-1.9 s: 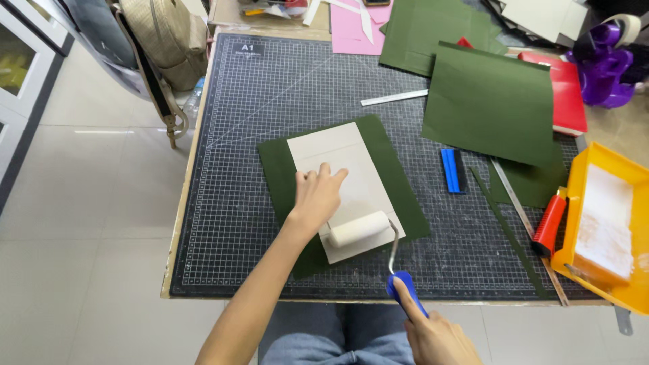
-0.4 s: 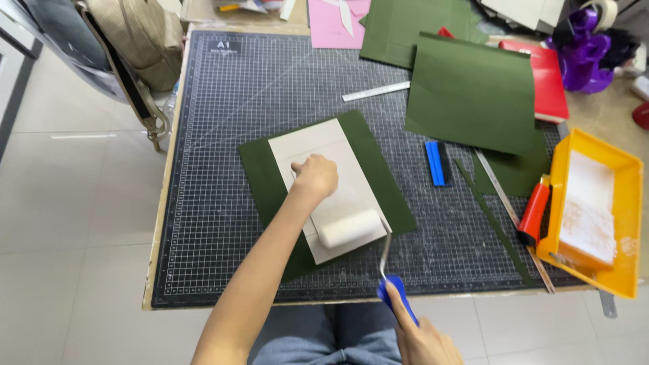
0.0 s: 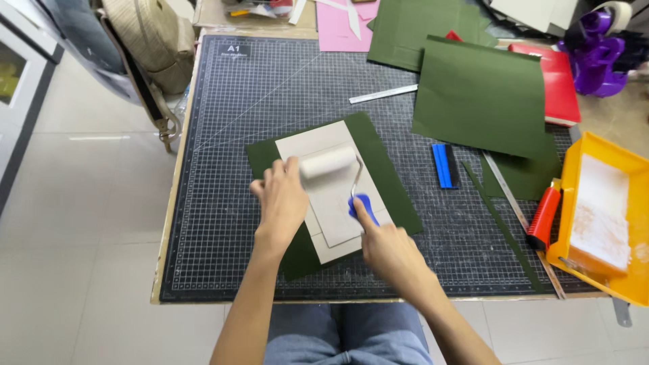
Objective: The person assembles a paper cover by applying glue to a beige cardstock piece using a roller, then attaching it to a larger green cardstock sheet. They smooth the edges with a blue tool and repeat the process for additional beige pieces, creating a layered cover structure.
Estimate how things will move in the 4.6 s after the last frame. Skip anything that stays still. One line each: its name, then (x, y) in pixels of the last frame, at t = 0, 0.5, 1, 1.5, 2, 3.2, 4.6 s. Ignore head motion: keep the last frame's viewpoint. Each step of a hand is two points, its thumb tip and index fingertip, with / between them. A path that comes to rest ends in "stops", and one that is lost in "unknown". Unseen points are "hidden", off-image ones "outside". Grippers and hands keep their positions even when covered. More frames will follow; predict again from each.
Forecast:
glue roller with blue handle: (330, 161) (331, 158) (387, 219) (615, 233) (613, 228) stops
beige cardstock strip: (342, 197) (342, 197) (342, 197) (342, 197) (351, 194) (381, 229) (379, 197)
left hand: (291, 186)/(296, 162) (298, 179)/(304, 153) (324, 189)/(329, 189) (317, 225)/(331, 205) (323, 234)/(335, 213) (345, 246)/(352, 207) (353, 193)/(352, 167)
right hand: (371, 239)/(364, 207) (366, 245)/(361, 205) (455, 328)/(459, 284) (564, 264)/(582, 261) (366, 177)/(365, 181) (432, 258)/(433, 234) (381, 228)/(405, 205)

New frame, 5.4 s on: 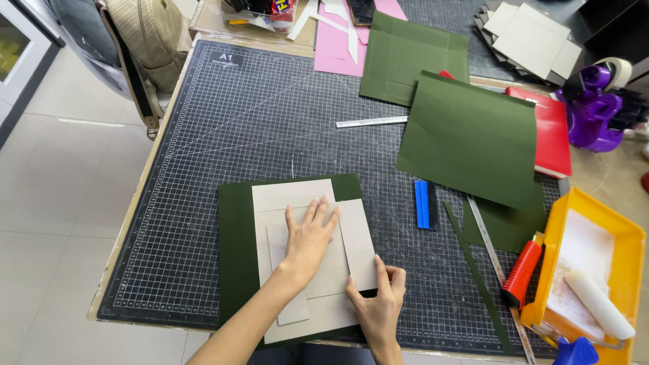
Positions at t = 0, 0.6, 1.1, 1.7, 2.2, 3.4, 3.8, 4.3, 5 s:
beige cardstock strip: (287, 273) (287, 273) (287, 273) (287, 273) (287, 273) (287, 273) (287, 273) (258, 324) outside
left hand: (328, 236)/(337, 209) (329, 237)/(338, 210) (330, 238)/(337, 211) (330, 238)/(338, 213) (330, 237)/(338, 211) (331, 236)/(338, 210) (287, 216)/(289, 193) (229, 302)/(244, 308) (247, 357)/(265, 333)
right hand: (351, 280)/(377, 258) (351, 282)/(377, 259) (352, 284)/(376, 260) (365, 285)/(376, 259) (363, 284)/(375, 257) (361, 287)/(354, 242) (332, 267)/(334, 225) (275, 308)/(306, 248) (288, 322)/(263, 302)

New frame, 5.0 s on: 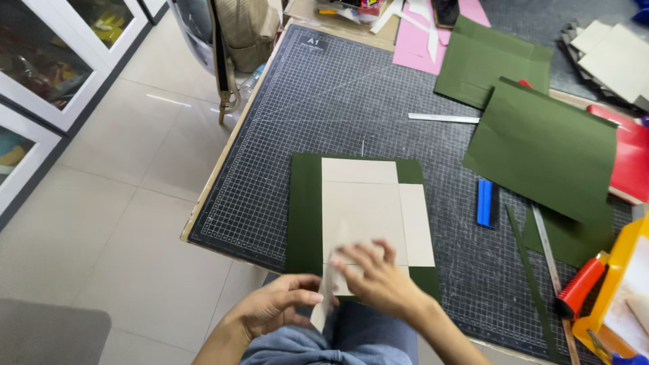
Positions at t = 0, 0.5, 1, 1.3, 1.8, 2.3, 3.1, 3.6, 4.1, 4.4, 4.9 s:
beige cardstock strip: (330, 277) (303, 226) stops
left hand: (318, 293)/(328, 284) (317, 252)/(289, 226) (322, 253)/(291, 221) (321, 252)/(292, 221) (322, 251)/(293, 222) (321, 252)/(293, 219) (315, 262)/(298, 225) (315, 230)/(305, 222) (324, 219)/(318, 203) (320, 218)/(317, 200) (297, 219)/(298, 205)
right hand: (350, 278)/(335, 253) (328, 207)/(328, 187) (315, 208)/(314, 190) (315, 208)/(315, 191) (315, 208)/(316, 191) (317, 208)/(315, 191) (319, 205)/(317, 189) (363, 210)/(368, 199) (390, 217)/(399, 204) (385, 218)/(396, 202) (356, 313)/(353, 280)

